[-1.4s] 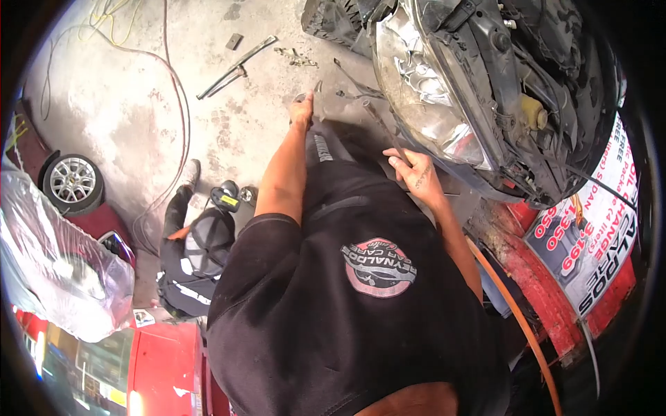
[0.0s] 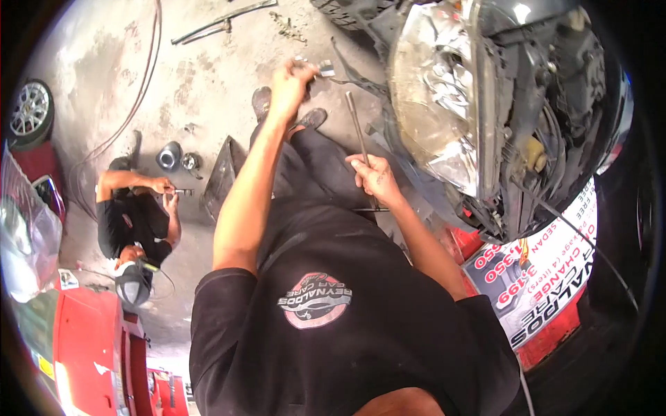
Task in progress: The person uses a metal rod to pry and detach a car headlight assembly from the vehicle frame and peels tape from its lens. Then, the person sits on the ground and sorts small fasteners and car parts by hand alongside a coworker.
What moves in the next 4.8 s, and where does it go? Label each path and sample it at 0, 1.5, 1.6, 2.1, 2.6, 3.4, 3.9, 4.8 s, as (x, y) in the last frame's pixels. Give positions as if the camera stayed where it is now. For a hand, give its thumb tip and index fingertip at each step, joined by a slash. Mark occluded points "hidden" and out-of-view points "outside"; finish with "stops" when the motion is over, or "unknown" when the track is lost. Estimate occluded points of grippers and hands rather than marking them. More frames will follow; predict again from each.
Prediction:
metal T-handle wrench rod: (359, 137) (339, 144) (337, 142) (508, 155) (498, 165) (497, 159) (493, 163) (491, 171)
chrome ring trim piece: (447, 92) (447, 92) (447, 92) (447, 92) (443, 91) (438, 85) (360, 80) (292, 82)
small chrome shard: (310, 68) (296, 60) stops
left hand: (319, 65)/(313, 67) (287, 103)/(285, 101) (285, 103)/(285, 101) (399, 87)/(386, 68) (432, 108)/(442, 93) (429, 94)/(436, 88) (349, 109)/(352, 100) (337, 104)/(331, 93)
right hand: (355, 160)/(349, 160) (342, 160)/(343, 166) (343, 163)/(344, 168) (478, 171)/(496, 157) (481, 173)/(504, 159) (479, 173)/(503, 159) stops

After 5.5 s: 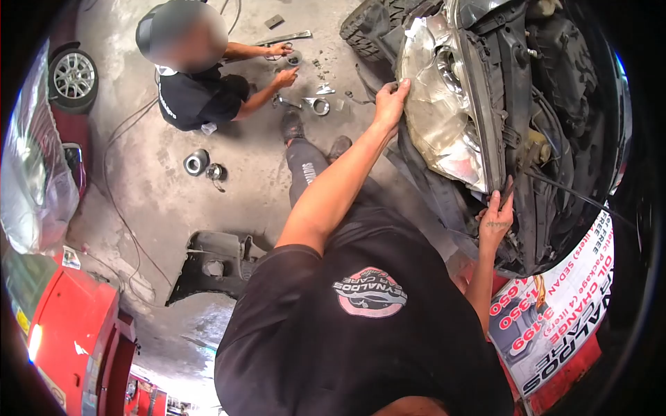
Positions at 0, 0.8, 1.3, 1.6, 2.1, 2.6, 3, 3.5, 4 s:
metal T-handle wrench rod: (507, 191) (514, 177) (512, 190) (520, 178) (508, 181) (448, 202) (340, 153) (340, 121) (342, 119)
left hand: (407, 77)/(400, 80) (418, 79)/(398, 64) (415, 82)/(398, 67) (411, 81)/(397, 70) (390, 92)/(383, 82) (349, 211)/(349, 201) (322, 147)/(321, 146) (280, 91)/(274, 81) (275, 98)/(273, 89)
right hand: (497, 188)/(507, 173) (496, 182)/(507, 170) (496, 184)/(506, 170) (496, 183)/(507, 169) (496, 181)/(507, 168) (436, 196)/(439, 183) (347, 164)/(345, 155) (344, 131)/(344, 131) (346, 123)/(347, 123)

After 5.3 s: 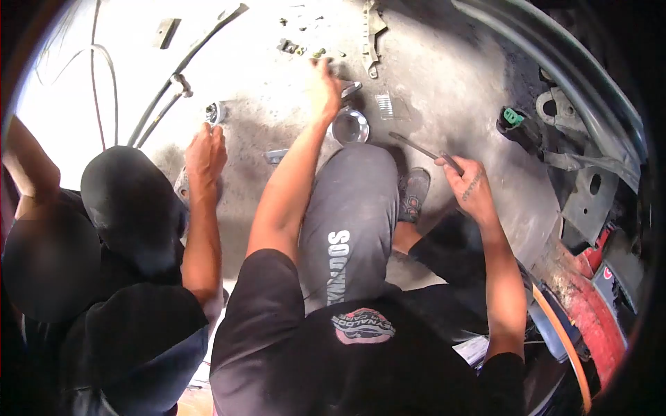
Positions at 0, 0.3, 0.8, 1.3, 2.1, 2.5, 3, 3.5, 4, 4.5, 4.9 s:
pile of small bolts and clips: (302, 50) (302, 50) (302, 50) (302, 50) (292, 48) (264, 51) (257, 55) (229, 87) (212, 91) (217, 98) (217, 98)
left hand: (335, 72)/(334, 57) (317, 71)/(315, 62) (324, 73)/(323, 63) (347, 56)/(347, 51) (316, 67)/(320, 54) (297, 55)/(304, 41) (296, 32)/(296, 23) (271, 84)/(270, 68) (227, 100)/(227, 80) (353, 62)/(358, 55) (341, 62)/(342, 59)

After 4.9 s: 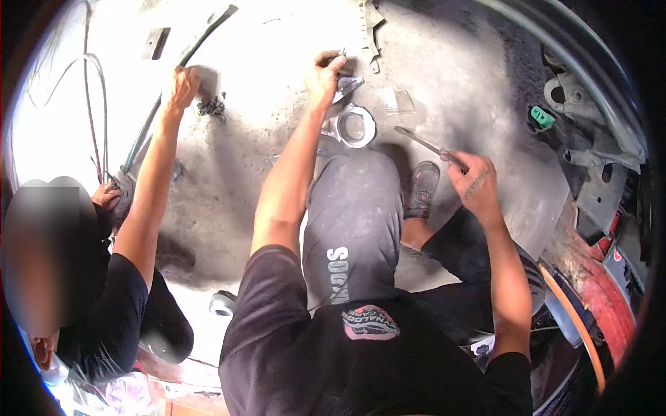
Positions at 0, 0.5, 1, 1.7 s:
left hand: (340, 58)/(340, 55) (311, 61)/(314, 62) (320, 72)/(311, 62) (373, 50)/(368, 36)

